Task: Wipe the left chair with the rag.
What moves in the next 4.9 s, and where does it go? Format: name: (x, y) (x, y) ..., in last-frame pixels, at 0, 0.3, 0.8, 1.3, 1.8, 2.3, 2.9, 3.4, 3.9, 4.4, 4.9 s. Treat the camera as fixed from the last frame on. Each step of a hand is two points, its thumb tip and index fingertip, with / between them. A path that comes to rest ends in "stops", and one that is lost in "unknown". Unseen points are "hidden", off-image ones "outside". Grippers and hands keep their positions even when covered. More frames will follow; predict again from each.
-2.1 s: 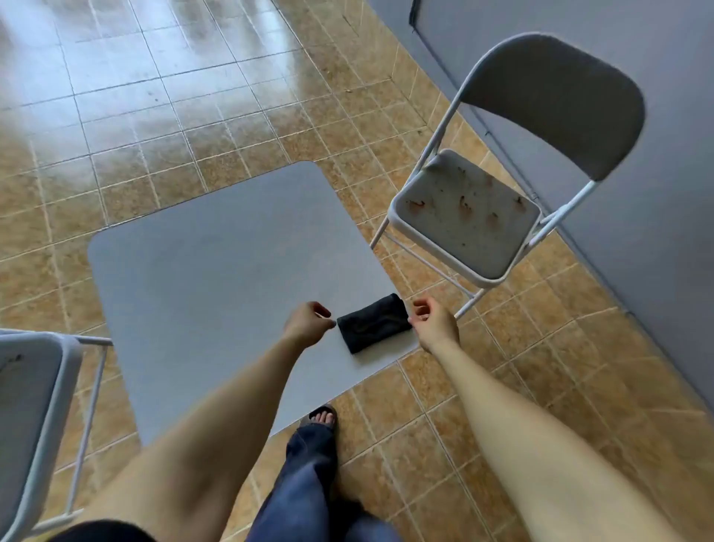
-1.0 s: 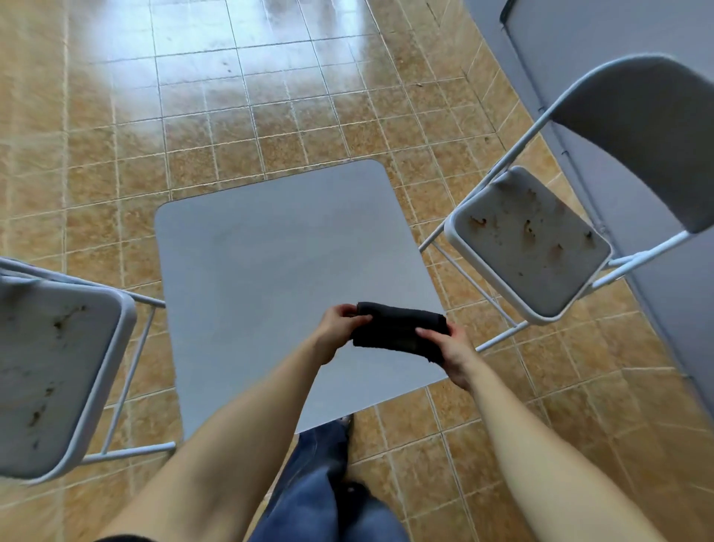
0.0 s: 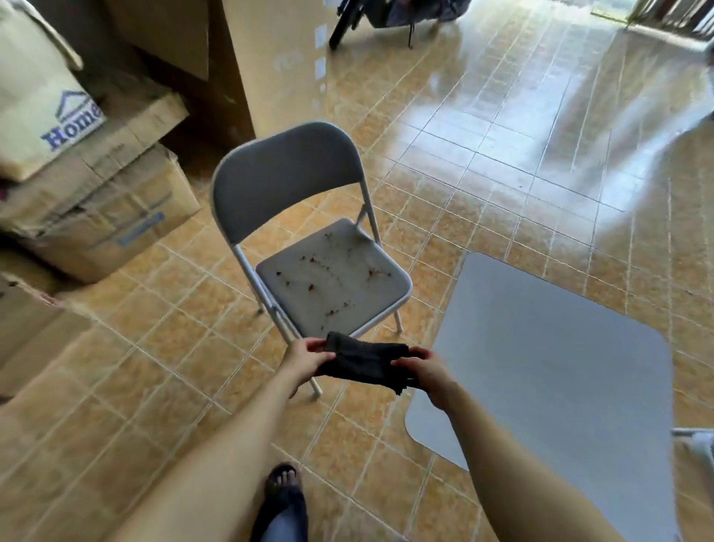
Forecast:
black rag: (366, 362) (313, 335) (312, 318) (306, 310) (312, 316) (330, 298) (335, 265) (321, 277) (299, 301) (320, 279) (274, 256)
left hand: (328, 358)/(321, 345) (284, 330)/(279, 320) (286, 305)/(287, 293) (285, 315)/(275, 296) (284, 315)/(273, 296) (283, 315)/(274, 297) (284, 316)/(273, 299) stops
right hand: (387, 364)/(391, 356) (331, 338)/(341, 329) (322, 318)/(333, 305) (314, 319)/(308, 308) (319, 328)/(313, 315) (335, 307)/(332, 294) (339, 271)/(338, 263) (333, 283)/(327, 271) (312, 309)/(301, 298) (328, 285)/(323, 275) (277, 262)/(274, 253)

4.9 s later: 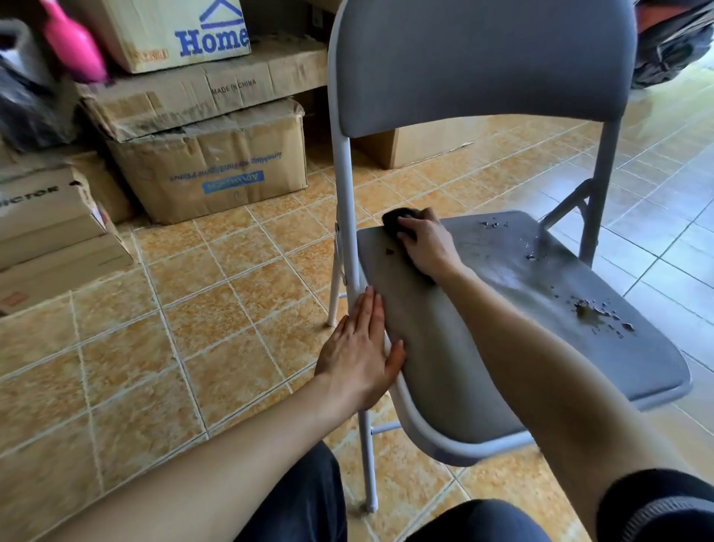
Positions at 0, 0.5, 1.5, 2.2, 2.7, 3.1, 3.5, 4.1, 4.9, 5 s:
black rag: (399, 222) (492, 226) (478, 312) (649, 324) (495, 285) (565, 249) (508, 231) (487, 208) (575, 262) (525, 278)
left hand: (402, 337)/(378, 287) (402, 338)/(377, 286) (403, 335)/(377, 289) (435, 285)/(417, 249) (426, 260)/(410, 238) (419, 255)/(402, 224) (422, 255)/(405, 223) (418, 255)/(401, 223) (421, 254)/(400, 225) (420, 258)/(402, 230)
right hand: (400, 234)/(400, 220) (486, 237)/(484, 225) (503, 343)/(487, 323) (662, 345)/(651, 317) (514, 308)/(503, 286) (556, 246)/(549, 245) (530, 242)/(514, 228) (483, 216)/(475, 212) (568, 277)/(554, 265) (528, 291)/(516, 277)

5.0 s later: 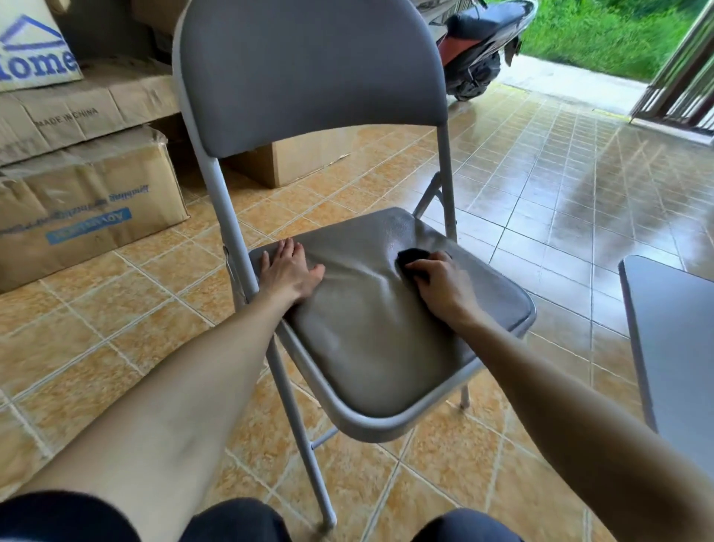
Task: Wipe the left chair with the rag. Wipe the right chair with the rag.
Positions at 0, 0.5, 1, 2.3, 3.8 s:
black rag: (411, 263) (491, 283) (379, 358) hidden hidden
left hand: (318, 264)/(296, 241) (347, 319)/(319, 282) (349, 326)/(337, 290) unknown
right hand: (415, 273)/(403, 264) (499, 299)/(487, 287) (390, 379)/(372, 360) unknown

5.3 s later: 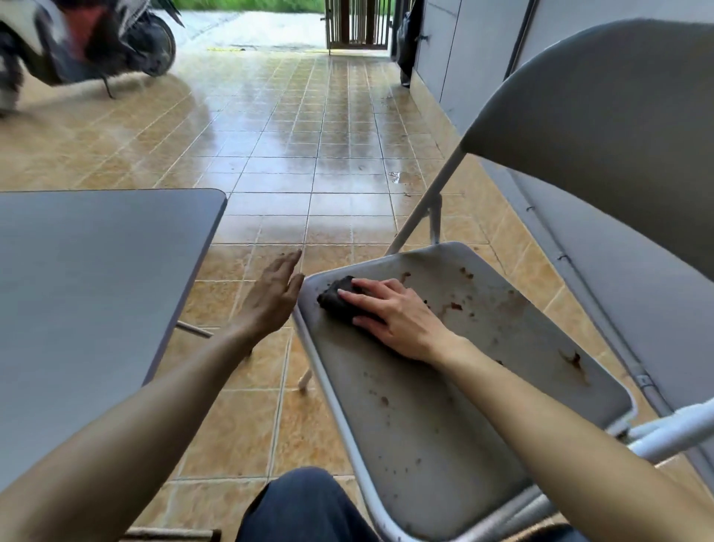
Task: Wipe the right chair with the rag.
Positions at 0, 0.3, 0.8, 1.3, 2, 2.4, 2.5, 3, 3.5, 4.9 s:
black rag: (340, 300) (434, 279) (340, 270) (415, 245) (412, 292) (523, 293) (481, 295) (536, 323) (578, 348) (362, 336)
left hand: (301, 283)/(303, 261) (300, 298)/(295, 273) (299, 298)/(295, 274) (297, 297)/(295, 271) (309, 306)/(303, 275) (314, 316)/(307, 280) (314, 315)/(306, 280) (313, 314)/(306, 281) (314, 313)/(306, 279) (298, 316)/(295, 285)
right hand: (354, 317)/(342, 293) (441, 289)/(433, 270) (360, 277)/(351, 260) (421, 249)/(416, 238) (433, 296)/(425, 276) (528, 294)/(527, 286) (488, 302)/(487, 290) (570, 340)/(560, 325) (591, 370)/(585, 348) (364, 349)/(355, 321)

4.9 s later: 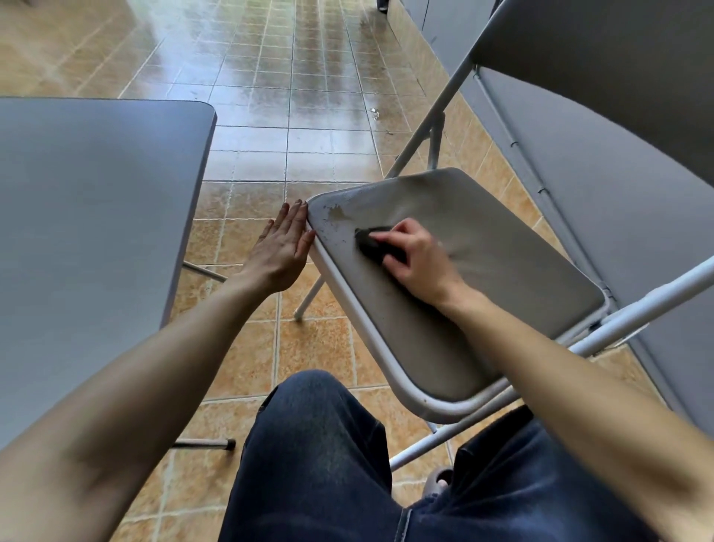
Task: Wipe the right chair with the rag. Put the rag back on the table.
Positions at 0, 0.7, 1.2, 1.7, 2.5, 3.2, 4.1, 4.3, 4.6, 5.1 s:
black rag: (377, 245) (359, 198) (370, 202) (323, 230) (391, 393) (455, 353) (407, 267) (350, 245) (170, 214) (53, 283)
left hand: (311, 230)/(303, 202) (310, 232)/(300, 201) (309, 230)/(299, 200) (306, 229)/(296, 199) (310, 232)/(296, 203) (311, 231)/(297, 203) (362, 243)/(366, 226) (291, 195)/(297, 208) (88, 175)/(96, 185) outside
right hand: (380, 256)/(370, 232) (360, 209)/(354, 191) (383, 210)/(369, 191) (337, 248)/(320, 231) (400, 417)/(376, 410) (468, 371)/(445, 350) (404, 238)/(398, 247) (362, 199)/(321, 239) (218, 221)/(216, 211) (98, 271)/(73, 234)

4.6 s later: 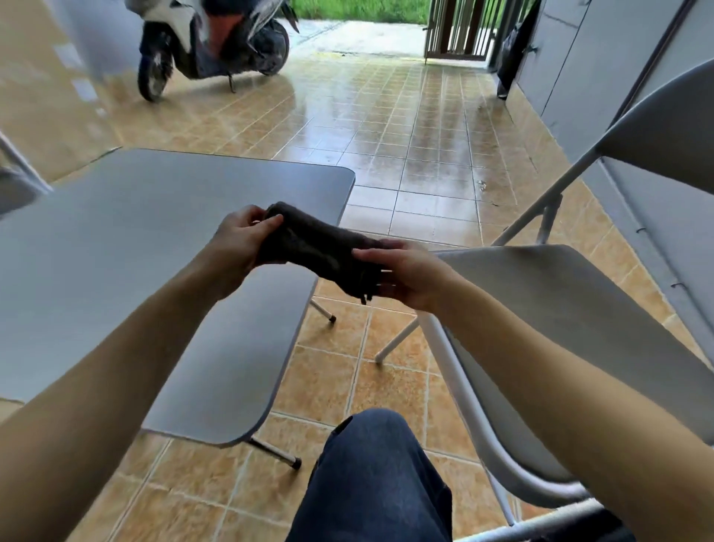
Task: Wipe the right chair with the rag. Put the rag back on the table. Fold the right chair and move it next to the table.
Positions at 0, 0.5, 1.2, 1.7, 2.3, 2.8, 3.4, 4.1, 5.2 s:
black rag: (321, 249) (233, 285) (237, 276) stops
gray padded folding chair: (580, 341) (580, 341) (580, 341) (580, 341) (611, 299) (626, 293) (565, 254) (542, 224) hidden
left hand: (280, 215)/(283, 222) (196, 269)/(183, 239) (249, 222)/(254, 214) (616, 90)/(569, 140) outside outside outside outside unknown
right hand: (354, 260)/(351, 252) (265, 281)/(256, 252) (338, 254)/(329, 223) outside outside outside outside outside unknown

